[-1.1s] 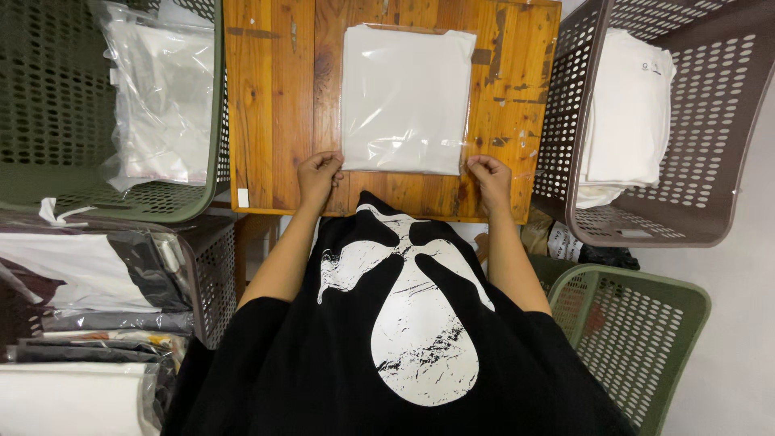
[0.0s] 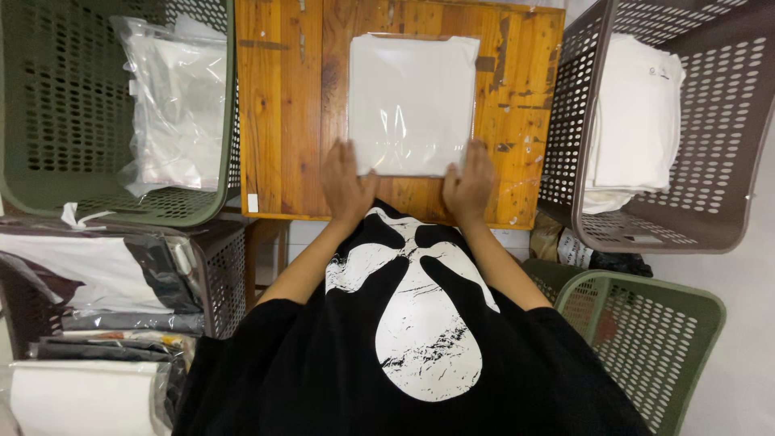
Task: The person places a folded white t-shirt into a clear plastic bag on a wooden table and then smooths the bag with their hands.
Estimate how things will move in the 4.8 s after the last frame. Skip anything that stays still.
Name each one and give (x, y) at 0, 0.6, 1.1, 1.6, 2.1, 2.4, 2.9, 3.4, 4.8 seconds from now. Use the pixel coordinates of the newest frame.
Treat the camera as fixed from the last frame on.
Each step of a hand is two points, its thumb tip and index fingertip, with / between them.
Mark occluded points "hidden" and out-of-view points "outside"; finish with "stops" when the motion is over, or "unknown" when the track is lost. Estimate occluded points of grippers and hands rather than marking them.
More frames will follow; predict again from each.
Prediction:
folded white t-shirt in clear plastic bag: (411, 105) (411, 105) (410, 106) (397, 138) (402, 129) (401, 128) (398, 126) (407, 137) (407, 129)
left hand: (373, 170)/(352, 144) (394, 182)/(379, 141) (393, 184)/(377, 142) (368, 183)/(353, 153) (392, 183)/(388, 150) (389, 184)/(391, 156) (388, 181)/(392, 153) (401, 134)/(388, 92) (402, 129)/(394, 88)
right hand: (456, 164)/(466, 143) (425, 167)/(444, 135) (424, 169)/(442, 138) (416, 181)/(430, 151) (452, 143)/(461, 124) (459, 134)/(467, 118) (405, 151)/(423, 116) (410, 128)/(427, 91) (412, 125)/(425, 90)

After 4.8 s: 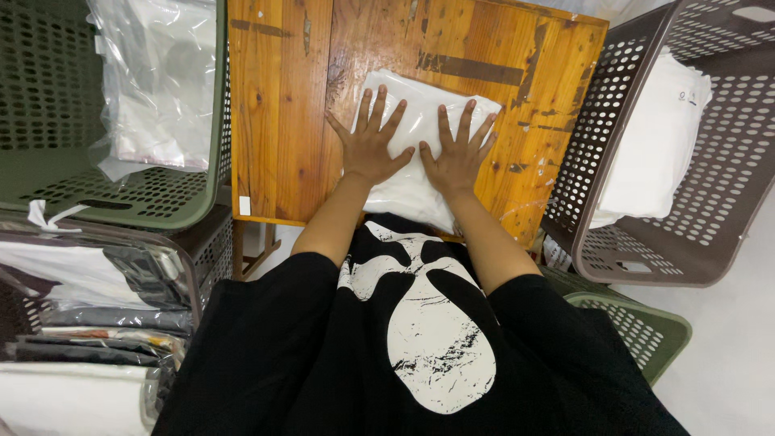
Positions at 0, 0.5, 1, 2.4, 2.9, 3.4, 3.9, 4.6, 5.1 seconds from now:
folded white t-shirt in clear plastic bag: (418, 151) (417, 152) (415, 156) (422, 156) (418, 150) (418, 152) (409, 147) (389, 156) (377, 151)
left hand: (411, 148)/(407, 103) (411, 147)/(405, 103) (410, 185)/(417, 145) (404, 166)/(408, 127) (428, 136)/(422, 94) (428, 136)/(421, 94) (408, 128)/(393, 90) (343, 125)/(347, 106) (298, 110)/(296, 87)
right hand: (422, 142)/(441, 106) (421, 142)/(440, 107) (421, 169)/(430, 136) (437, 156)/(451, 126) (418, 138)/(436, 104) (415, 147)/(442, 106) (409, 223)/(408, 186) (439, 191)/(466, 180) (460, 210)/(459, 215)

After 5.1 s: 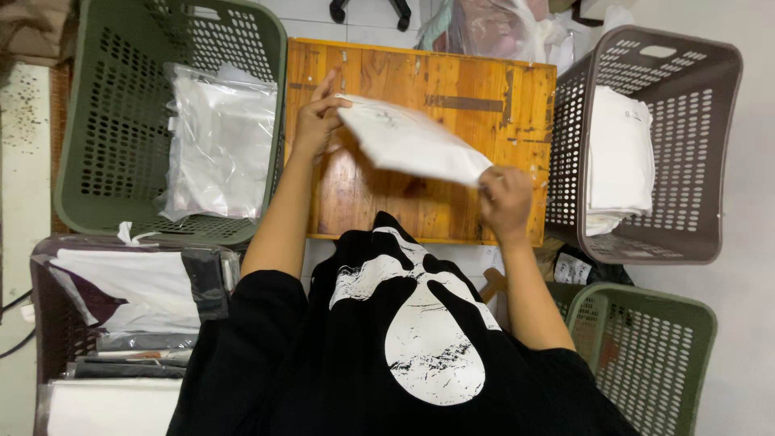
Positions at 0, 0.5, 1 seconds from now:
folded white t-shirt in clear plastic bag: (412, 142) (404, 166) (402, 186)
left hand: (352, 119)/(352, 101) (355, 181)/(340, 171) (356, 192)/(347, 190)
right hand: (480, 184)/(481, 184) (450, 196)/(464, 190) (449, 207)/(455, 211)

